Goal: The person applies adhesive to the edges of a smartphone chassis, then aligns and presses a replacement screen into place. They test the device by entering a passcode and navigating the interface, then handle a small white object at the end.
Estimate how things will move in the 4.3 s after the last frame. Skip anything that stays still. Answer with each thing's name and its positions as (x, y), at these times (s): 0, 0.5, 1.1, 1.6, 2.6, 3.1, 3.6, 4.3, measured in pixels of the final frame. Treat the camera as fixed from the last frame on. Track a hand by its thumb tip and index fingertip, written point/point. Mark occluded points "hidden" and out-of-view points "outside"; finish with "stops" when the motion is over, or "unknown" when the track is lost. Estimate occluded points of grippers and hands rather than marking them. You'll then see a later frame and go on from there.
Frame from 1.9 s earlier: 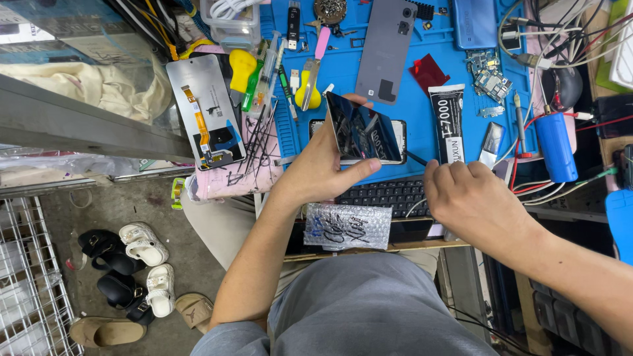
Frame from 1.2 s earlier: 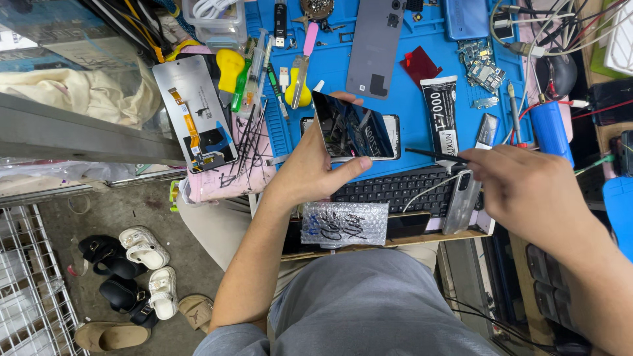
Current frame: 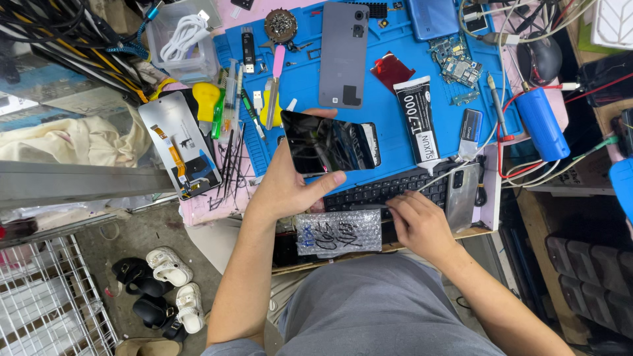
black smartphone screen: (326, 143) (339, 135) (407, 148) (357, 135) (353, 136) (359, 145) (348, 146) (345, 148)
left hand: (343, 177)/(330, 117) (353, 170)/(340, 102) (395, 175)/(431, 90) (275, 160)/(273, 123) (244, 144)/(229, 116) (330, 174)/(330, 129) (333, 185)/(326, 128) (330, 188)/(318, 136)
right hand: (394, 211)/(390, 204) (376, 195)/(389, 96) (382, 167)/(376, 117) (366, 176)/(362, 103) (363, 175)/(357, 105) (358, 177)/(352, 106) (377, 192)/(383, 139) (377, 184)/(375, 135)

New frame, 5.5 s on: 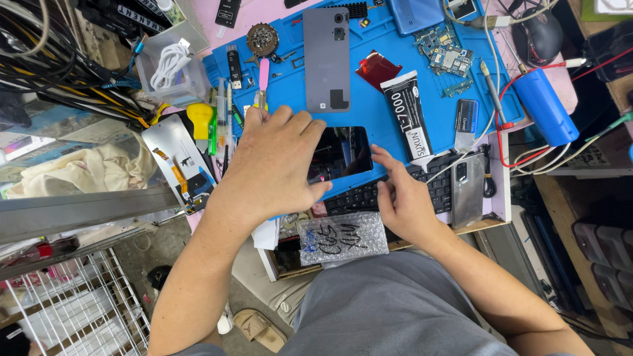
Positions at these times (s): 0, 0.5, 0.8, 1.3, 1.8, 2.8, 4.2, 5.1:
black smartphone screen: (333, 154) (332, 153) (330, 155) (328, 156) (328, 156) (336, 176) (354, 164) (352, 215)
smartphone chassis: hidden hidden hidden hidden hidden (340, 166) (337, 124) (358, 186)
left hand: (326, 191)/(316, 134) (324, 191)/(317, 131) (316, 189)/(312, 130) (311, 194)/(309, 137) (312, 196)/(309, 135) (317, 183)/(310, 168) (311, 164)/(302, 149) (323, 210)/(326, 196)
right hand: (382, 186)/(378, 157) (379, 188)/(374, 155) (379, 186)/(372, 152) (383, 192)/(371, 155) (384, 187)/(369, 147) (370, 173)/(369, 162) (387, 172)/(371, 162) (386, 195)/(365, 160)

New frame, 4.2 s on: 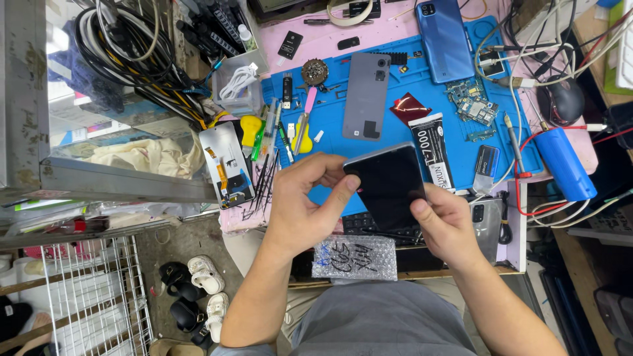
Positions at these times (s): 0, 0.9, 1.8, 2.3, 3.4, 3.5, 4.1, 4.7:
black smartphone screen: (389, 188) (386, 228) (378, 212) (391, 171) (396, 139) stops
smartphone chassis: (379, 151) (393, 205) (374, 179) (367, 163) hidden hidden hidden hidden
left hand: (355, 179)/(349, 166) (363, 218)/(368, 206) (349, 198)/(353, 180) (375, 178)/(350, 196) (375, 180)/(357, 207) (370, 179)/(351, 205) (372, 171)/(352, 190) (389, 198)/(353, 197)
right hand: (416, 202)/(403, 191) (417, 217)/(402, 185) (415, 228)/(393, 189) (415, 186)/(394, 181) (406, 173)/(399, 147) (408, 175)/(397, 150) (397, 181)/(395, 155) (395, 185)/(394, 152)

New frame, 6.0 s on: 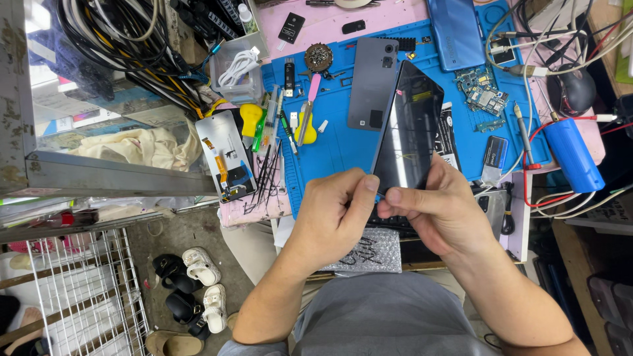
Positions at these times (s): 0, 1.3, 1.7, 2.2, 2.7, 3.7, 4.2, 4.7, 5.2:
black smartphone screen: (408, 131) (415, 150) (419, 145) (399, 150) (397, 157) (399, 137) (401, 134) (394, 140) (396, 146)
smartphone chassis: (385, 129) (392, 150) (399, 136) hidden hidden hidden hidden hidden hidden
left hand: (373, 179)/(363, 202) (365, 165)/(359, 174) (398, 186)/(373, 203) (372, 167)/(359, 194) (379, 168)/(349, 194) (374, 173)/(360, 201) (347, 162)/(354, 173) (353, 163)/(352, 163) (388, 200)/(394, 190)
right hand: (395, 194)/(393, 155) (389, 234)/(387, 176) (392, 238)/(391, 178) (388, 229)/(388, 158) (392, 229)/(391, 157) (412, 159)/(397, 148) (401, 172)/(396, 148) (394, 178)/(390, 151) (401, 173)/(396, 155)

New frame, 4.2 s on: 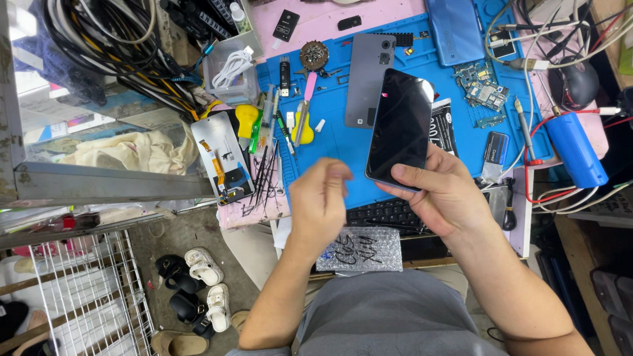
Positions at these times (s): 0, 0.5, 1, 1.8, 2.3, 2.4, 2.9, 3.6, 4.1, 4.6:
black smartphone screen: (400, 130) (392, 136) (394, 142) (392, 143) (395, 137) (393, 140) (393, 138) (397, 139) (364, 175) (364, 180)
left hand: (344, 161)/(352, 171) (351, 161)/(349, 161) (387, 198)/(392, 188) (413, 232)/(424, 204) (379, 190)/(345, 209) (379, 176)/(350, 204) (374, 173)/(353, 204) (362, 163)/(352, 185) (350, 162)/(327, 99) (342, 167)/(338, 132)
right hand: (400, 169)/(394, 144) (393, 175)/(388, 148) (400, 170)/(395, 151) (407, 162)/(401, 160) (414, 162)/(396, 155) (413, 164)/(398, 156) (393, 177)/(384, 153) (388, 198)/(388, 151) (379, 208)/(374, 180) (384, 212)/(401, 174)

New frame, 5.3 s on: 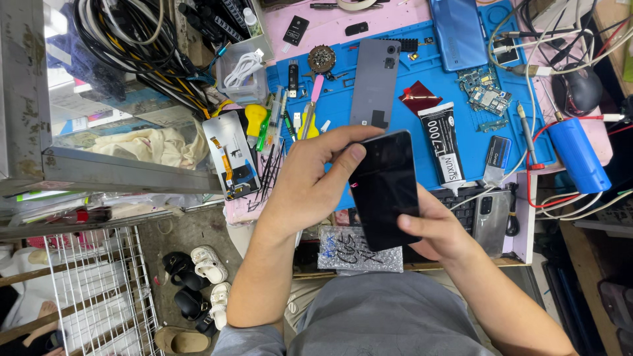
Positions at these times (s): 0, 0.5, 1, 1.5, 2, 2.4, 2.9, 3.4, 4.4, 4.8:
black smartphone screen: (386, 191) (402, 181) (417, 168) (421, 171) (419, 171) (420, 171) (419, 170) (422, 167) (423, 162) (424, 158)
left hand: (362, 147)/(376, 131) (383, 131)/(391, 99) (405, 221)/(405, 181) (399, 223)/(403, 189) (400, 227)/(405, 194) (382, 217)/(384, 185) (385, 216)/(390, 185) (386, 214)/(393, 183) (416, 227)/(422, 195) (407, 220)/(410, 188)
right hand: (403, 218)/(373, 177) (447, 166)/(375, 169) (466, 164)/(412, 148) (471, 167)/(413, 154) (469, 167)/(413, 154) (471, 168)/(404, 160) (469, 166)/(413, 155) (473, 161)/(416, 149) (476, 154)/(405, 148) (475, 146)/(400, 143)

